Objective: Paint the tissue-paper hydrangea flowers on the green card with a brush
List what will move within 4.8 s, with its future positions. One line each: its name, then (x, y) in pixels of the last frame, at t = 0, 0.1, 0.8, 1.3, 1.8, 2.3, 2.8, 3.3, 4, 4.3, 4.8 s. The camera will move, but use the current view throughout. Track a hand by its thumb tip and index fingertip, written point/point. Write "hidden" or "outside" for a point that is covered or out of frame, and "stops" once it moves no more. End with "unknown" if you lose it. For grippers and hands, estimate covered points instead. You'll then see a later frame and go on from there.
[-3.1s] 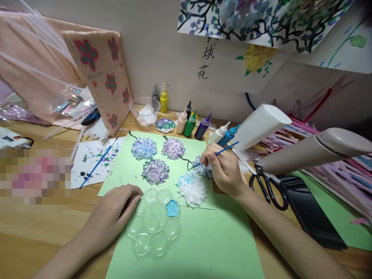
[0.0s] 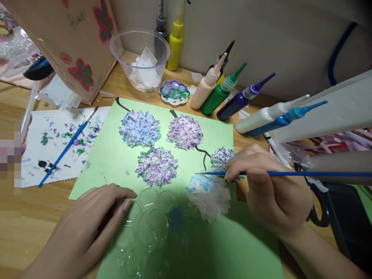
blue-handled paintbrush: (285, 174) (285, 174) (277, 168) hidden outside outside (362, 231) (296, 193) (306, 198) (301, 195) (315, 205)
left hand: (130, 207)/(132, 200) (130, 208)/(132, 200) (130, 205)/(131, 200) (130, 206)/(131, 200) (126, 208)/(131, 199) (128, 213)/(132, 201) (128, 214)/(131, 201) (126, 213)/(132, 201) stops
right hand: (252, 170)/(227, 183) (251, 170)/(226, 183) (268, 166)/(243, 180) unknown

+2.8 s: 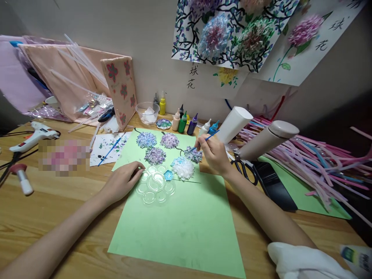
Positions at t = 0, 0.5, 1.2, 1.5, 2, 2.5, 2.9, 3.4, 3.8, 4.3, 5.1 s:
blue-handled paintbrush: (203, 143) (198, 143) (200, 143) (198, 143) (200, 143) (203, 149) (184, 166) (209, 140) (200, 145) stops
right hand: (199, 139)/(196, 150) (193, 143)/(192, 152) (195, 142)/(194, 151) (194, 143)/(193, 152) (195, 142)/(194, 152) (197, 146)/(192, 156) (179, 165)/(178, 174) (201, 139)/(200, 153) (195, 139)/(197, 153) (198, 139)/(198, 153) (194, 141)/(194, 153)

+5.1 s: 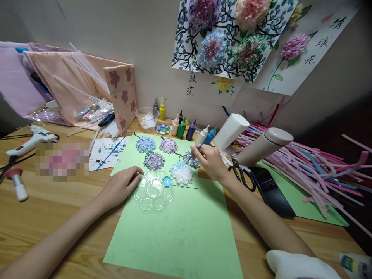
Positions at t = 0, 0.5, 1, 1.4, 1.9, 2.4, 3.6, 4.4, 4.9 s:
blue-handled paintbrush: (196, 151) (199, 149) (183, 175) (182, 174) (182, 173) (183, 171) (184, 171) (201, 151) (200, 152)
right hand: (193, 147)/(193, 158) (195, 146)/(195, 156) (176, 177)/(174, 181) (176, 177)/(175, 180) (177, 174)/(174, 179) (177, 173)/(174, 178) (179, 171)/(175, 175) (197, 147)/(198, 155) (196, 148)/(196, 157)

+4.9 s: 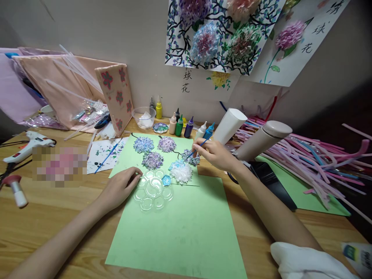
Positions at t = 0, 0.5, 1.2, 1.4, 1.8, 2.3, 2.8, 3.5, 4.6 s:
blue-handled paintbrush: (197, 150) (198, 148) (196, 150) (197, 148) (203, 148) (182, 168) (218, 172) (218, 169) (202, 189)
right hand: (193, 146)/(194, 155) (195, 144)/(196, 155) (192, 146)/(193, 155) (193, 144)/(194, 155) (196, 145)/(193, 155) (177, 168)/(177, 177) (219, 169)/(212, 169) (214, 165)/(207, 167) (202, 189)/(193, 189)

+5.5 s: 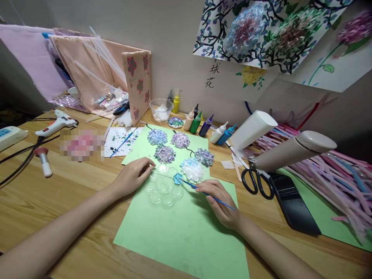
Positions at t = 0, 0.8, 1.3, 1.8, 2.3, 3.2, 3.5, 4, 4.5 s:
blue-handled paintbrush: (207, 194) (207, 193) (245, 173) (233, 171) (234, 173) (234, 172) (240, 175) (205, 193) (237, 178)
right hand: (208, 197)/(197, 193) (210, 196)/(198, 192) (248, 169)/(237, 172) (235, 168)/(226, 171) (238, 170)/(227, 172) (239, 169)/(229, 172) (241, 174)/(232, 174) (208, 196)/(200, 195) (245, 176)/(232, 178)

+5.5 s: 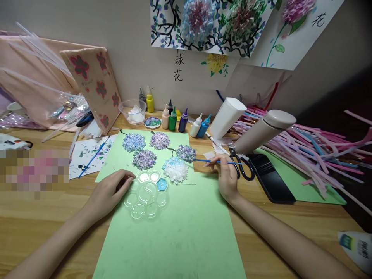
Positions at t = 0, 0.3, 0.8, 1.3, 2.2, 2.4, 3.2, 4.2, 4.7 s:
blue-handled paintbrush: (216, 161) (217, 161) (216, 162) (215, 162) (191, 196) (189, 195) (192, 195) (216, 160) (214, 160)
right hand: (221, 157)/(211, 162) (223, 157)/(214, 162) (223, 157)/(214, 162) (220, 157)/(211, 163) (195, 198)/(185, 199) (193, 198)/(184, 197) (194, 199)/(183, 195) (219, 158)/(207, 163) (219, 157)/(207, 163)

